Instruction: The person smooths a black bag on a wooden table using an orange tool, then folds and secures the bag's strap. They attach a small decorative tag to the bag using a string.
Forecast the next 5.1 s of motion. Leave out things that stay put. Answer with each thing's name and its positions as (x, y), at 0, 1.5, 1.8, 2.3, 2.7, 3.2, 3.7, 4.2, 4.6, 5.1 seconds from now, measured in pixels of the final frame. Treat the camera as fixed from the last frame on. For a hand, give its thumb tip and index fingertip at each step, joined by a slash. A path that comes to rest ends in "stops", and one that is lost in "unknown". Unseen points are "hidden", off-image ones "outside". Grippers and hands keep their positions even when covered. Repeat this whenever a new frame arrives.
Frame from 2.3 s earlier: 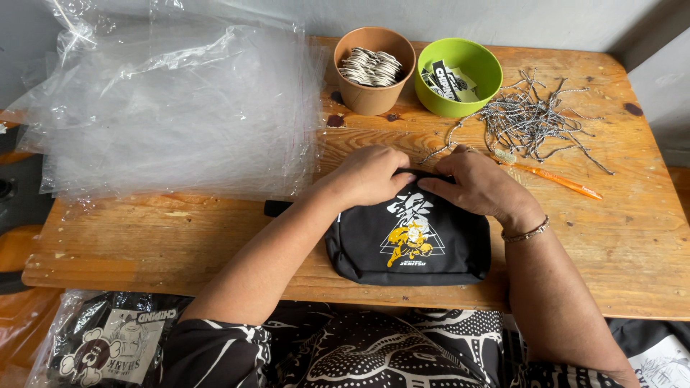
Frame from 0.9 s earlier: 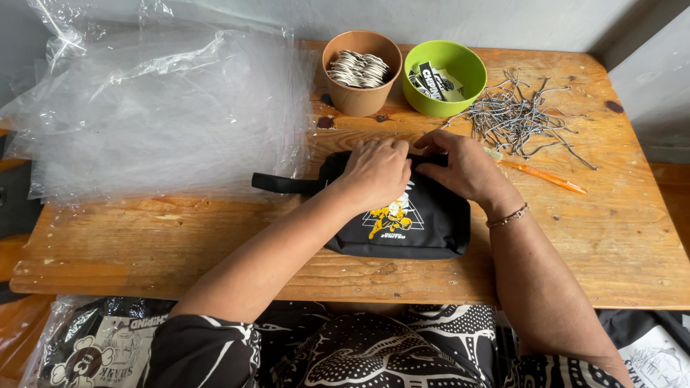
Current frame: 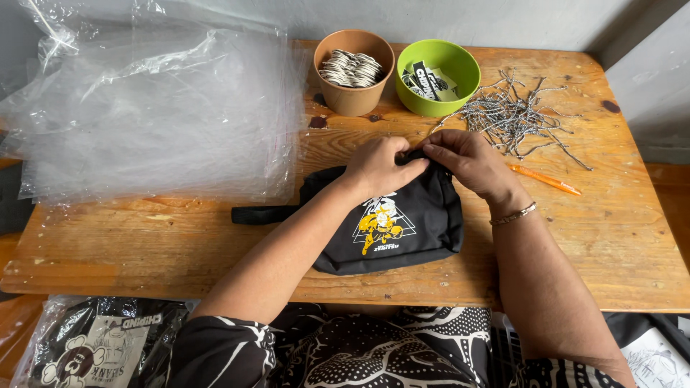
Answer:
black zippered pouch with yellow and white print: (383, 213) (376, 220) (374, 215) (371, 217) (371, 219) stops
left hand: (429, 163)/(410, 162) (414, 169)/(408, 166) (407, 160)/(390, 133) (403, 168)/(402, 162) (406, 165)/(396, 170) (406, 172)/(401, 169) (411, 171)/(407, 167) (404, 172)/(401, 172) stops
right hand: (424, 148)/(417, 147) (429, 165)/(423, 146) (419, 194)/(418, 166) (417, 199)/(420, 170) (415, 203)/(415, 172) (413, 204)/(414, 174) (409, 204)/(413, 177) (407, 186)/(412, 170) (407, 185)/(413, 165) (413, 189)/(417, 168)

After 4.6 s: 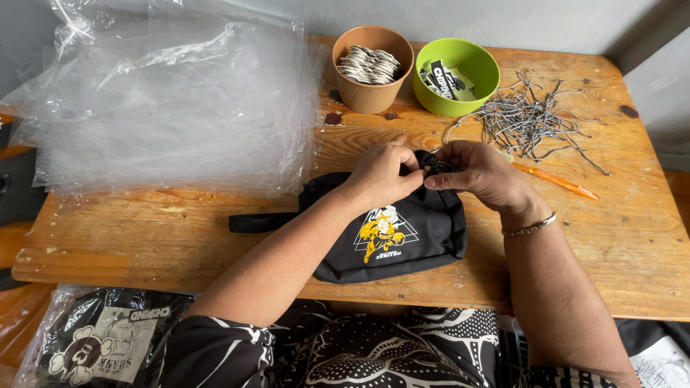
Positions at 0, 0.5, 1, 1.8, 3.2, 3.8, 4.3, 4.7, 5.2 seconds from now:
black zippered pouch with yellow and white print: (383, 221) (383, 222) (382, 223) (385, 222) (386, 220) (391, 212) (394, 207) stops
left hand: (427, 175)/(420, 172) (424, 175)/(420, 175) (420, 176)/(421, 171) (425, 168)/(420, 165) (417, 164)/(414, 163) (421, 154)/(415, 158) (426, 149)/(422, 153) stops
right hand: (423, 185)/(429, 164) (429, 188)/(433, 168) (427, 189)/(432, 166) (424, 183)/(432, 169) (435, 177)/(437, 166) (437, 172)/(447, 155) (433, 172)/(439, 153) (430, 169)/(439, 153) (427, 174)/(435, 152)

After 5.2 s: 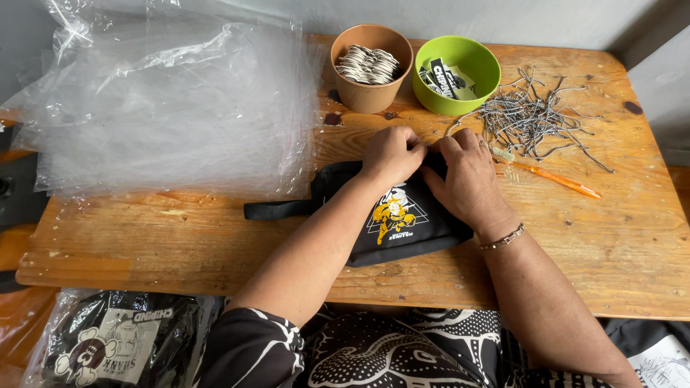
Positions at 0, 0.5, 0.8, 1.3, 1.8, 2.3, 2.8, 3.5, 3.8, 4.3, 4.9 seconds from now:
skull and crossbones tag: hidden hidden hidden hidden (374, 43) (397, 64) (442, 160) (424, 165) stops
left hand: (424, 147)/(421, 148) (427, 147)/(424, 150) (428, 146)/(421, 150) (420, 148)/(411, 163) (426, 147)/(426, 151) (424, 132)/(409, 158) (405, 101)/(425, 147) (428, 150)/(426, 151) stops
right hand: (426, 174)/(434, 151) (468, 144)/(470, 139) (439, 125)/(442, 127) (380, 55)/(376, 45) (389, 37)/(395, 46) (428, 41)/(429, 48) (464, 143)/(461, 143) (467, 129)/(461, 124) (487, 140)/(487, 132) (459, 133)/(448, 124) (467, 135)/(466, 124)

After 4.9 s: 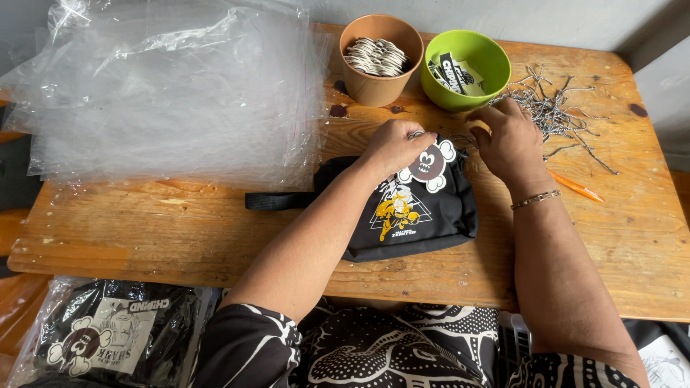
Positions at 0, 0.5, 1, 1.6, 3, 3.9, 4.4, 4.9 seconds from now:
skull and crossbones tag: (427, 164) (429, 163) (432, 159) (431, 157) (451, 131) (456, 137) (451, 136) (448, 138)
short black and white string: hidden (485, 120) (494, 124) (493, 142) (471, 124) (465, 124) (465, 130) (466, 130)
left hand: (434, 140)/(430, 149) (434, 138)/(431, 146) (439, 129)/(428, 146) (437, 128)/(425, 146) (450, 121)/(451, 113) (447, 127)/(456, 120) (456, 136)/(463, 128) (460, 133)/(464, 132)
right hand: (473, 131)/(473, 120) (494, 117)/(494, 117) (525, 117)/(518, 101) (500, 140)/(490, 134) (471, 132)/(471, 126) (468, 131)/(468, 126) (467, 136)/(470, 139) (469, 134)/(476, 137)

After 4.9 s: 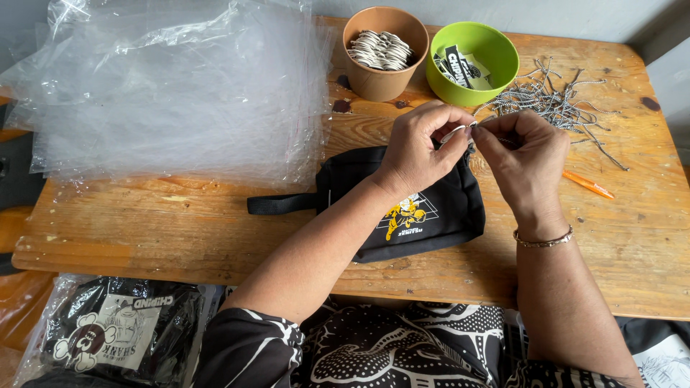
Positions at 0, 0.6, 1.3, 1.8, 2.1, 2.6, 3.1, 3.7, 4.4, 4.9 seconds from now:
skull and crossbones tag: (454, 134) (453, 133) (453, 137) (451, 156) (454, 161) (460, 167) (454, 166) (452, 163) (436, 165) (443, 167)
short black and white string: (472, 125) (471, 125) (471, 128) (460, 131) (461, 132) (471, 135) (469, 134) (461, 132) (453, 128) (460, 132)
left hand: (467, 128)/(470, 126) (462, 126)/(471, 123) (470, 134)/(469, 132) (464, 118)/(433, 142) (461, 129)/(452, 138) (465, 138)/(471, 141) (465, 133)/(463, 145) (468, 108)/(475, 139) (452, 124)/(447, 128) (443, 125)/(438, 127)
right hand: (475, 129)/(482, 132) (474, 123)/(481, 129) (470, 130)/(480, 130) (460, 136)/(468, 132) (459, 137)/(465, 132) (472, 143)/(475, 138) (471, 142)/(475, 137) (468, 141)/(471, 135) (447, 143)/(454, 135) (488, 132)/(477, 128)

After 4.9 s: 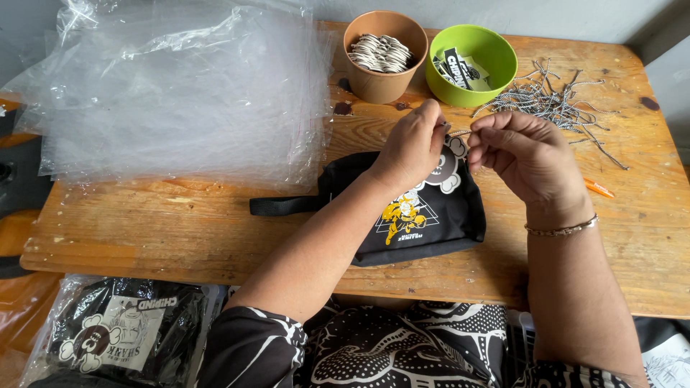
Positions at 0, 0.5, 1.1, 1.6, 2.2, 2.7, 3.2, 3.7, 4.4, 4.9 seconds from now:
skull and crossbones tag: (443, 167) (447, 176) (447, 179) (450, 181) (468, 201) (467, 205) stops
short black and white string: (459, 133) (462, 131) (461, 133) (447, 140) (448, 155) stops
left hand: (443, 126)/(438, 128) (450, 134)/(445, 136) (449, 137)/(445, 144) (444, 131)/(440, 138) (443, 143)/(434, 143) (439, 148)/(433, 149) (443, 152)/(427, 158) (446, 157)/(433, 167) (441, 156)/(436, 157) (444, 163)/(438, 169)
right hand: (487, 133)/(476, 128) (474, 139)/(472, 137) (479, 125)/(478, 119) (445, 143)/(446, 131) (457, 171)/(450, 165) (451, 175)/(446, 172) (449, 176)/(446, 174) (452, 176)/(446, 175) (453, 172)/(445, 172) (453, 174)/(450, 175)

